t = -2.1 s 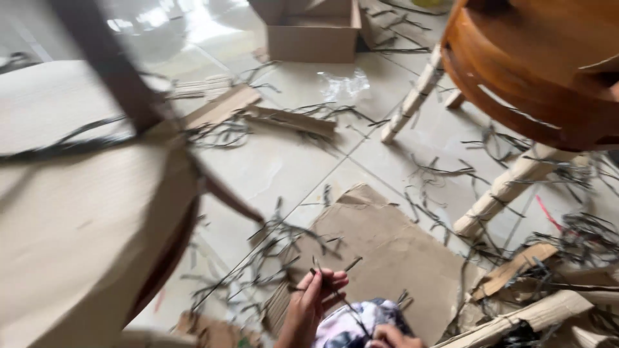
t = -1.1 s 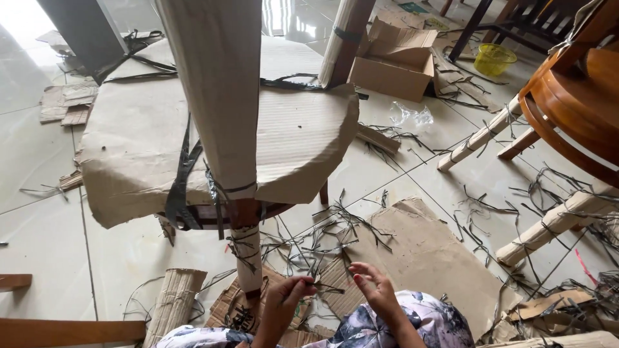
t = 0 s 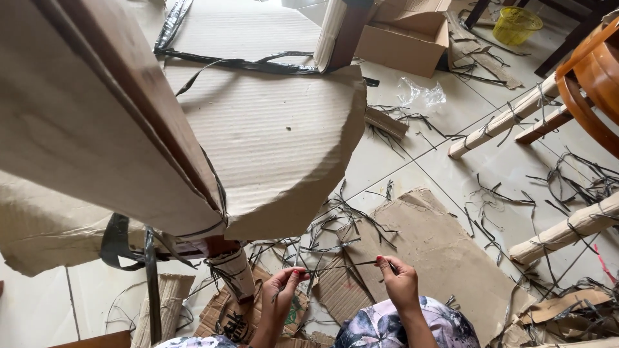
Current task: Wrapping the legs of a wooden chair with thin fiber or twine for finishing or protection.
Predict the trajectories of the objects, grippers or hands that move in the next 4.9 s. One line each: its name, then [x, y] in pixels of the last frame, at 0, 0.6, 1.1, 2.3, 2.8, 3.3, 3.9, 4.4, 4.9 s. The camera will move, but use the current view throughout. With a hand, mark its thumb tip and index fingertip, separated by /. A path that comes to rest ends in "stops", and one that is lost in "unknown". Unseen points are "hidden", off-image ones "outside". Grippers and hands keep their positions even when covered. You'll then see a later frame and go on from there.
black plastic twine strand: [340, 267] [341, 262] [326, 289] [320, 299] [272, 324] [268, 251] [255, 263] [243, 299] [241, 290]
left hand: [299, 275]/[306, 271] [312, 288]/[302, 263] [328, 291]/[334, 296] [326, 323]/[321, 292] [249, 331]/[253, 326] [203, 277]/[205, 255] [226, 290]/[231, 288] [230, 311]/[239, 309] [239, 303]/[248, 302]
right hand: [379, 259]/[375, 264] [378, 258]/[363, 262] [335, 289]/[324, 289] [329, 340]/[315, 299] [296, 328]/[293, 324] [278, 256]/[278, 252] [273, 270]/[272, 267] [251, 316]/[248, 311] [254, 301]/[243, 289]

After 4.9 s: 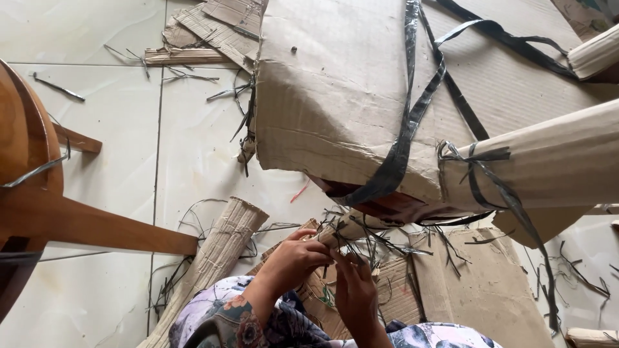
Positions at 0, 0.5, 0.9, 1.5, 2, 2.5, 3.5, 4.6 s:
black plastic twine strand: [331, 251] [327, 252] [323, 252] [318, 243] [318, 239] [316, 242] stops
left hand: [325, 262]/[334, 265] [320, 264]/[327, 265] [317, 261]/[323, 264] [305, 236]/[307, 245] [301, 206]/[304, 221] [313, 243]/[313, 243] [313, 250]/[315, 245] [310, 248]/[309, 248]
right hand: [339, 267]/[334, 251] [329, 255]/[325, 252] [332, 255]/[329, 259] [333, 267]/[328, 260] [332, 255]/[328, 260] [330, 256]/[330, 251] [307, 271]/[313, 267] [317, 254]/[312, 251]

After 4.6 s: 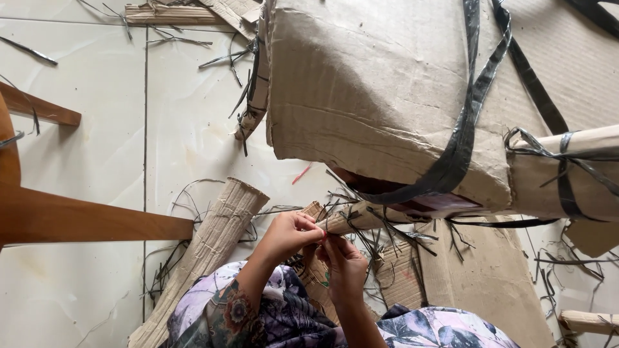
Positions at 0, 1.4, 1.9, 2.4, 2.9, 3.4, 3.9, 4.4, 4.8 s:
black plastic twine strand: [326, 232] [326, 230] [327, 231] [351, 230] [358, 234] [360, 236] [360, 234] [368, 229] [362, 230]
left hand: [322, 235]/[322, 235] [316, 233]/[317, 233] [301, 235]/[322, 210] [359, 242]/[353, 220] [365, 237]/[362, 222] [346, 260]/[345, 227] [328, 259]/[321, 272] [341, 226]/[332, 221] [345, 233]/[356, 209]
right hand: [329, 241]/[323, 237] [331, 244]/[334, 245] [319, 241]/[338, 227] [328, 238]/[329, 233] [354, 237]/[345, 233] [376, 260]/[378, 253] [385, 252]/[382, 240] [427, 234]/[421, 232] [379, 236]/[372, 234]

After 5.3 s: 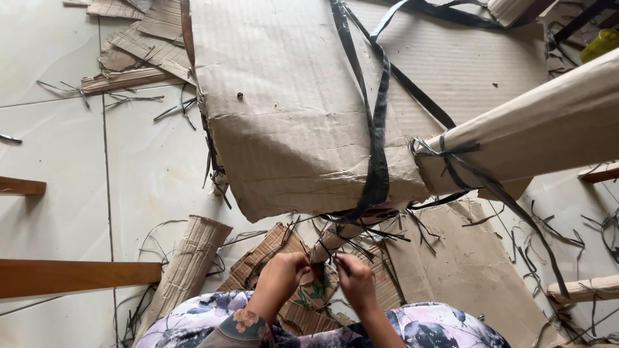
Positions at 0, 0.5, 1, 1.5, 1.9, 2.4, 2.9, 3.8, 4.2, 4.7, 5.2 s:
left hand: [308, 269]/[308, 269] [324, 277]/[330, 274] [321, 270]/[324, 272] [316, 259]/[314, 245] [305, 250]/[299, 271] [296, 247]/[305, 259] [301, 242]/[307, 251] [316, 262]/[319, 260] stops
right hand: [340, 262]/[336, 256] [316, 288]/[316, 281] [318, 278]/[321, 272] [316, 274]/[315, 268] [318, 274]/[317, 270] [322, 269]/[321, 264] [337, 270]/[331, 263] [314, 277]/[314, 276] [319, 277]/[324, 262] [320, 269]/[322, 260] [321, 260]/[322, 255]

